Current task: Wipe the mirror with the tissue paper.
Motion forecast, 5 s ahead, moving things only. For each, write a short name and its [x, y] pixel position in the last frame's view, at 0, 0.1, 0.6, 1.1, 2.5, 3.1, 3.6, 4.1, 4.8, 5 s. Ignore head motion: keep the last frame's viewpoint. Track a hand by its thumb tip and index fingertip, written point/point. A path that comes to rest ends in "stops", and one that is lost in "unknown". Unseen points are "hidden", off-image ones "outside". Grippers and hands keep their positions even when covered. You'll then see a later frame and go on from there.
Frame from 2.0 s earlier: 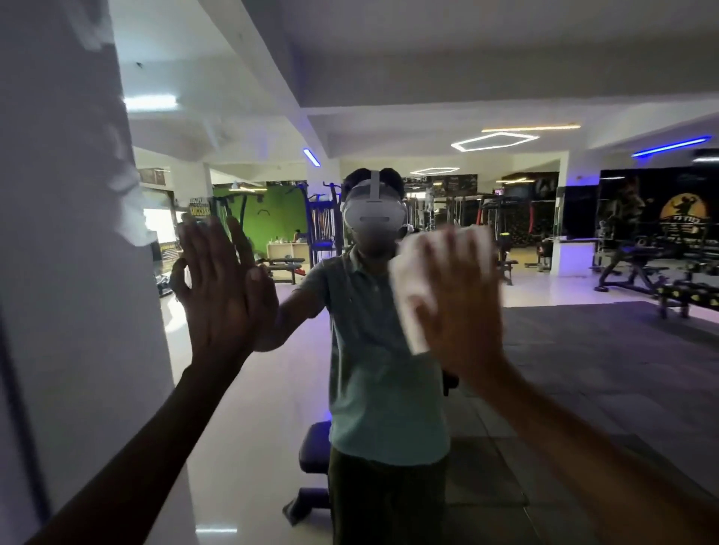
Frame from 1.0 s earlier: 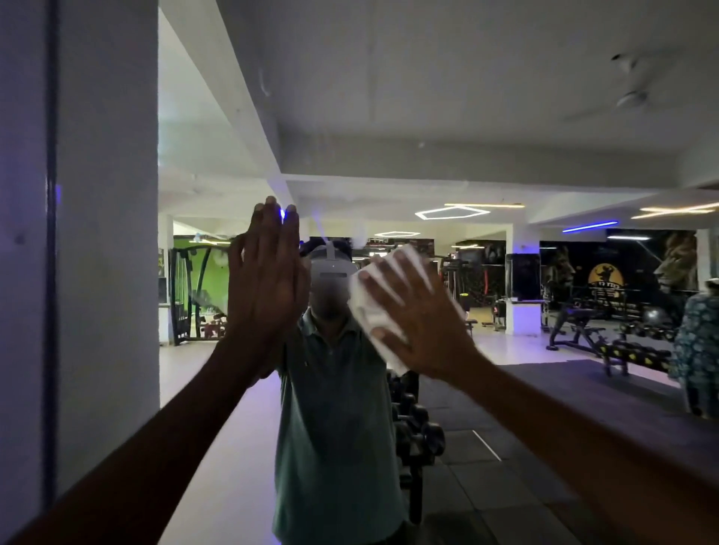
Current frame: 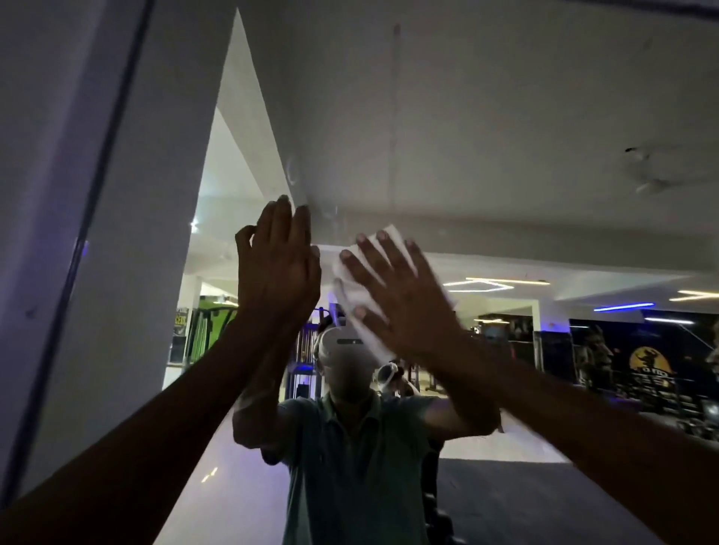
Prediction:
white tissue paper: [385, 287] [436, 221] [448, 248] [490, 247] [427, 282] [399, 304] [425, 279] [408, 165] [387, 149] [439, 157]
left hand: [307, 245]/[297, 211] [307, 252]/[297, 212] [306, 253]/[296, 211] [306, 252]/[296, 210] [307, 257]/[296, 211] [307, 257]/[296, 211] [327, 250]/[313, 213] [310, 146]/[297, 114] [308, 156]/[293, 122] [309, 157]/[295, 121]
right hand: [352, 306]/[349, 252] [415, 234]/[419, 188] [421, 250]/[425, 203] [467, 240]/[479, 198] [375, 280]/[414, 228] [355, 315]/[365, 258] [382, 283]/[397, 230] [374, 156]/[391, 118] [352, 141]/[362, 102] [415, 152]/[422, 119]

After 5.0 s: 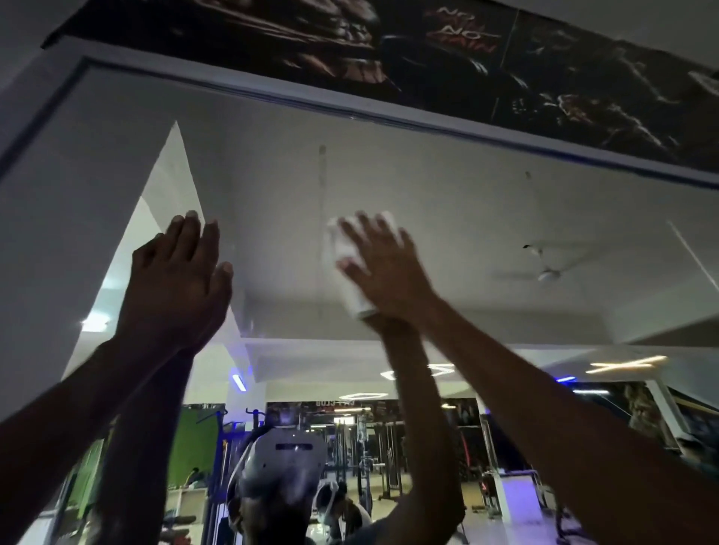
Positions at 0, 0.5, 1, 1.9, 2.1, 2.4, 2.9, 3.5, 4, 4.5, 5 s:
white tissue paper: [368, 262] [417, 329] [451, 405] [331, 298] [201, 367] [308, 277] [315, 369] outside outside outside outside
left hand: [223, 264]/[209, 225] [333, 290]/[316, 259] [291, 335]/[281, 288] [129, 415]/[99, 320] [120, 408]/[95, 325] [112, 406]/[89, 324] [113, 414]/[91, 326] [96, 411]/[88, 330] [151, 458]/[157, 379] [140, 497]/[154, 415] outside/[58, 455]
right hand: [343, 258]/[350, 226] [387, 331]/[380, 282] [413, 417]/[406, 353] [284, 289]/[317, 251] [141, 377]/[158, 310] [262, 261]/[301, 228] [270, 345]/[319, 300] outside/[137, 488] outside/[182, 494] outside/[265, 465] outside/[243, 515]

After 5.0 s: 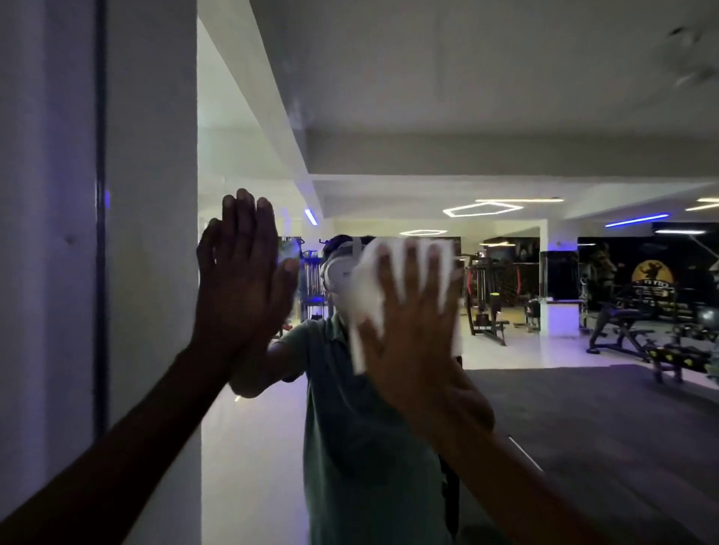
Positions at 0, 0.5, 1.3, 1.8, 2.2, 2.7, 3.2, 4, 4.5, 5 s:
white tissue paper: [404, 301] [420, 313] [360, 265] [318, 266] [311, 257] [375, 173] [281, 164] outside outside outside
left hand: [282, 255]/[259, 203] [257, 304]/[253, 252] [208, 237]/[212, 228] [194, 231]/[175, 170] [194, 235]/[177, 175] [167, 229]/[171, 186] [248, 146]/[265, 143] outside outside outside
right hand: [362, 303]/[390, 248] [384, 302]/[429, 259] [323, 264]/[328, 200] [278, 286]/[278, 220] [262, 275]/[276, 206] [362, 157]/[389, 115] [241, 98]/[269, 100] [350, 51]/outside [350, 56]/outside [349, 56]/outside

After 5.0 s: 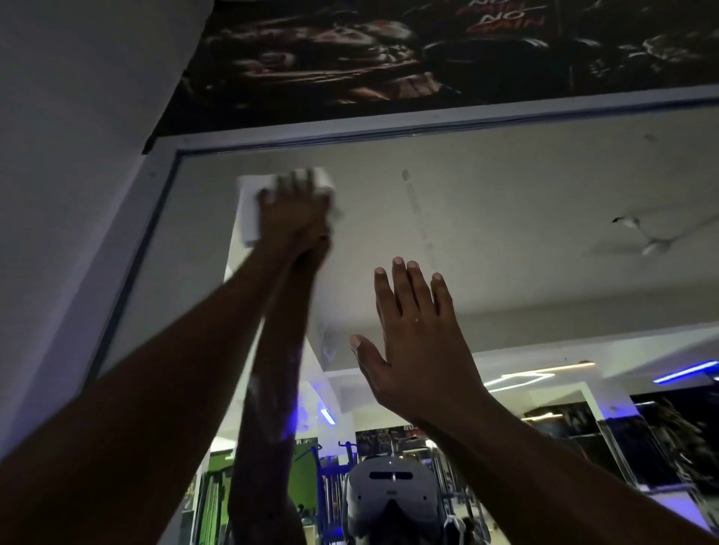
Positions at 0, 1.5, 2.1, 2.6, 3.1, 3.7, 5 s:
white tissue paper: [285, 208] [183, 289] [201, 334] [304, 378] [249, 388] [229, 400] [258, 331]
left hand: [321, 195]/[304, 171] [229, 278]/[204, 245] [263, 303]/[237, 272] [363, 391]/[365, 334] [299, 412]/[304, 350] [288, 365]/[257, 324] [314, 314]/[292, 270]
right hand: [358, 334]/[383, 270] [407, 402]/[428, 328] [386, 429]/[429, 338] [414, 425]/[433, 345] [415, 427]/[435, 346] [416, 427]/[436, 346] [411, 435]/[432, 351]

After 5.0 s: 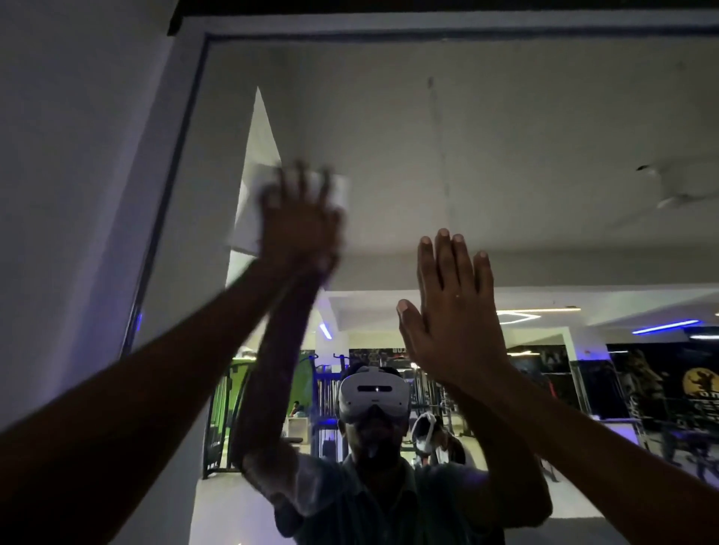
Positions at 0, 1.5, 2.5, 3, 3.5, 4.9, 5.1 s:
white tissue paper: [289, 211] [369, 197] [336, 178] [333, 203] [309, 221] [371, 295] [269, 295]
left hand: [338, 200]/[319, 163] [424, 163]/[405, 132] [380, 155]/[351, 133] [374, 179]/[346, 152] [345, 203]/[334, 172] [414, 311]/[415, 266] [308, 266]/[266, 235]
right hand: [405, 300]/[431, 241] [490, 334]/[529, 274] [490, 336]/[530, 274] [493, 337]/[533, 274] [491, 336]/[532, 274] [490, 342]/[534, 275] [478, 344]/[529, 275]

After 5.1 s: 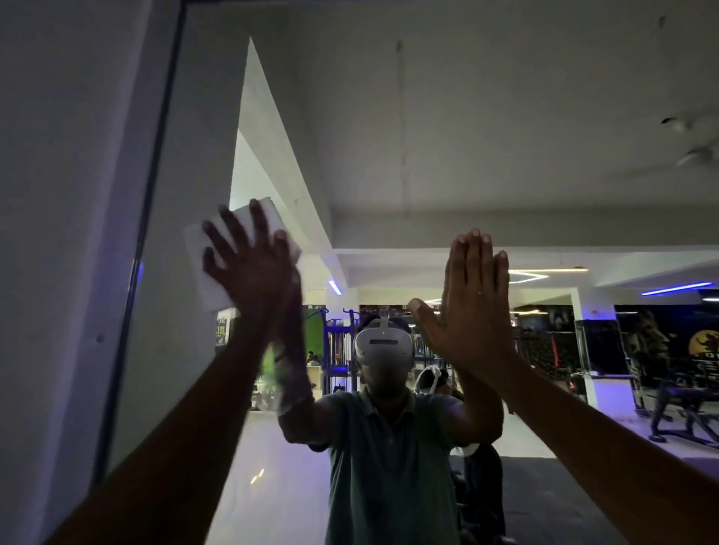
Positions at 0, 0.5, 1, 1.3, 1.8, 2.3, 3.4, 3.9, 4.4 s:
white tissue paper: [242, 254] [215, 266] [216, 275] [184, 293] [179, 316] [172, 327] [261, 431] [237, 420] [158, 372]
left hand: [273, 230]/[237, 203] [247, 237]/[220, 208] [253, 256]/[228, 221] [222, 282]/[206, 243] [206, 300]/[179, 265] [197, 306]/[164, 275] [302, 447]/[296, 392] [272, 433]/[268, 383] [190, 346]/[159, 320]
right hand: [416, 296]/[464, 239] [373, 321]/[411, 259] [349, 343]/[396, 275] [350, 346]/[395, 279] [363, 383]/[390, 317] [363, 382]/[392, 317] [354, 407]/[386, 339] [366, 457]/[391, 388] [366, 456]/[392, 388]

